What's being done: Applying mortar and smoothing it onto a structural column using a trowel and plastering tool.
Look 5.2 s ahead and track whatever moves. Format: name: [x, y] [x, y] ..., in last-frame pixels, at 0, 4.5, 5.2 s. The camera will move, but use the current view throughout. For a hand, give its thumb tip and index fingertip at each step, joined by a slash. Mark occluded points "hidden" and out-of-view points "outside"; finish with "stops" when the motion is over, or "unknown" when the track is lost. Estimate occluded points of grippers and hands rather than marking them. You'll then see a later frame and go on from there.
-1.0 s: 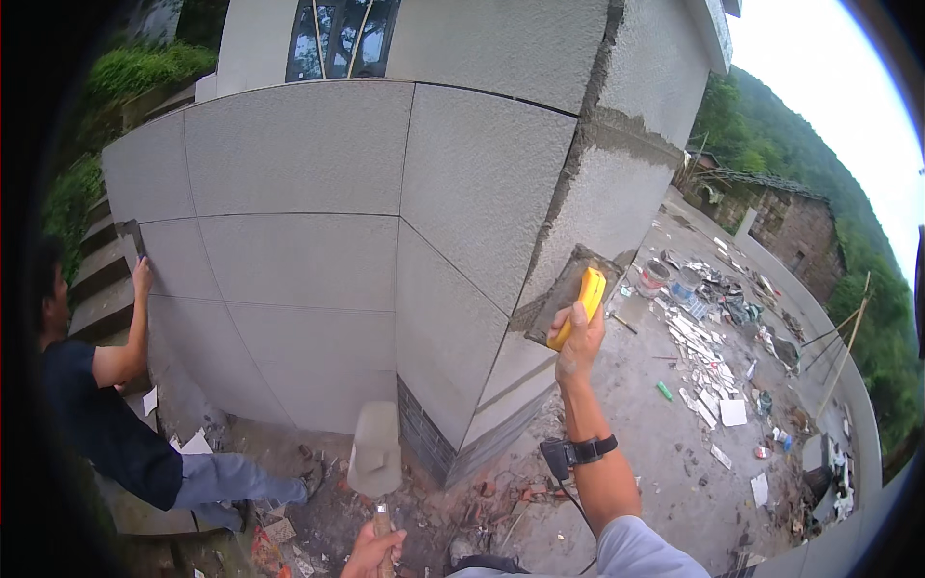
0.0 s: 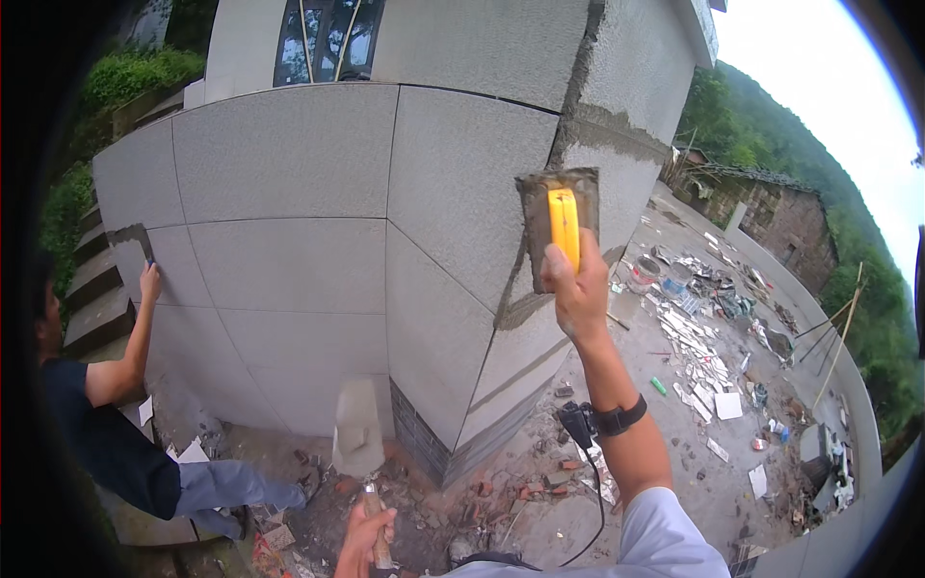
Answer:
yellow-handled plastering float: [561, 230] [597, 167] [481, 275]
wooden-handled trowel with mortar: [360, 442] [355, 446] [359, 464]
right hand: [550, 245]/[554, 247] [610, 153]/[601, 166] [476, 295]/[495, 288]

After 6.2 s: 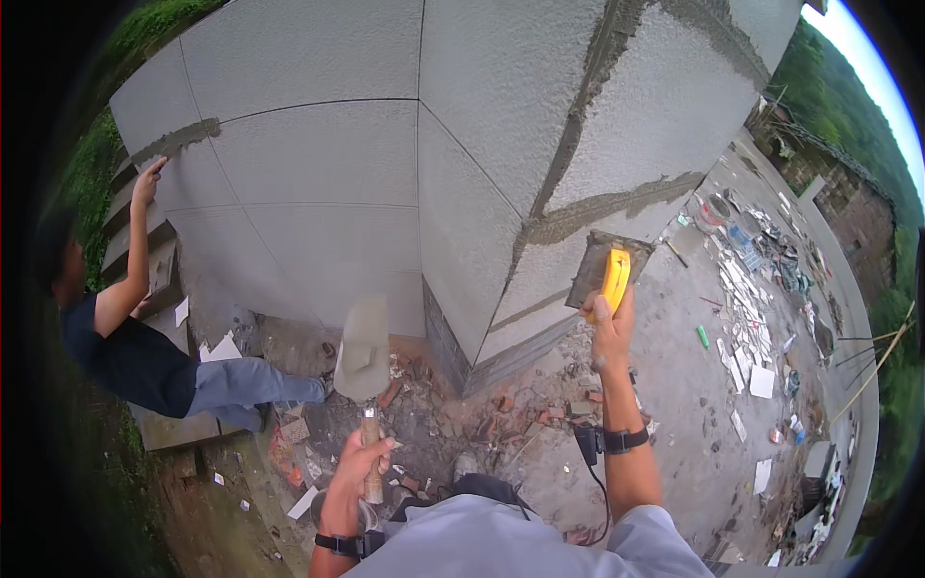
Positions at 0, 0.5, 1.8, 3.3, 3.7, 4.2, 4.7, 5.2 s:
yellow-handled plastering float: [611, 275] [451, 294] [476, 344] [511, 347] [472, 358] [565, 298] [537, 330] [498, 336]
wooden-handled trowel with mortar: [364, 366] [348, 369] [332, 398] [344, 419] [346, 435] [365, 425] [383, 441] [391, 430]
left hand: [392, 440]/[382, 437] [387, 442]/[377, 439] [367, 470]/[357, 467] [375, 486]/[367, 482] [374, 504]/[364, 500] [383, 499]/[375, 494] [422, 509]/[412, 507] [435, 490]/[424, 491]
right hand: [593, 294]/[595, 290] [434, 312]/[457, 301] [468, 366]/[483, 354] [493, 368]/[510, 350] [458, 368]/[471, 356] [557, 320]/[570, 310] [532, 343]/[545, 338] [490, 356]/[501, 343]

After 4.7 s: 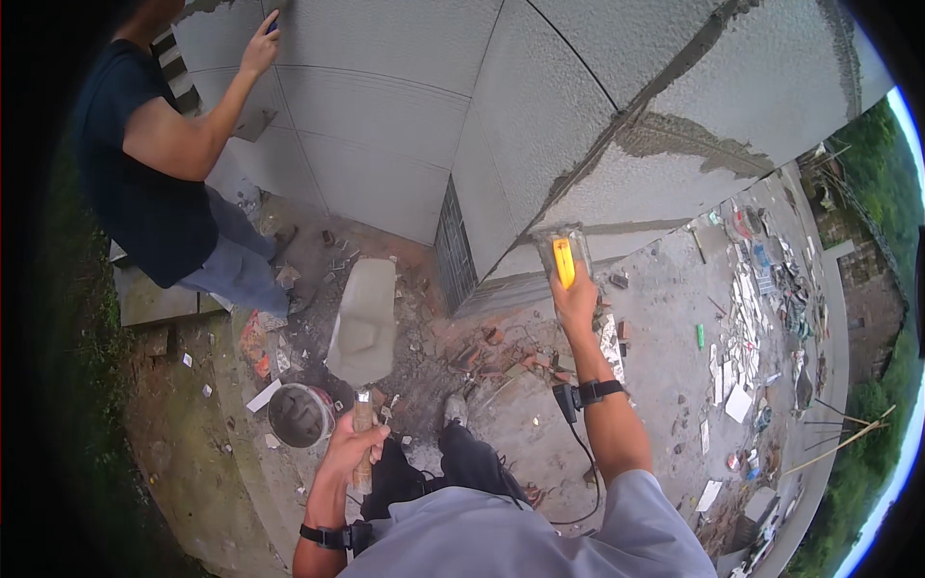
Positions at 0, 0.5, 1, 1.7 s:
yellow-handled plastering float: [564, 259] [520, 253] [522, 301] [517, 309]
wooden-handled trowel with mortar: [363, 338] [374, 329] [390, 358] [386, 369]
left hand: [387, 429]/[376, 423] [406, 409]/[394, 407] [412, 423]/[401, 418] [408, 432]/[399, 427]
right hand: [555, 271]/[569, 270] [505, 273]/[520, 262] [511, 318]/[521, 307] [506, 322]/[518, 312]

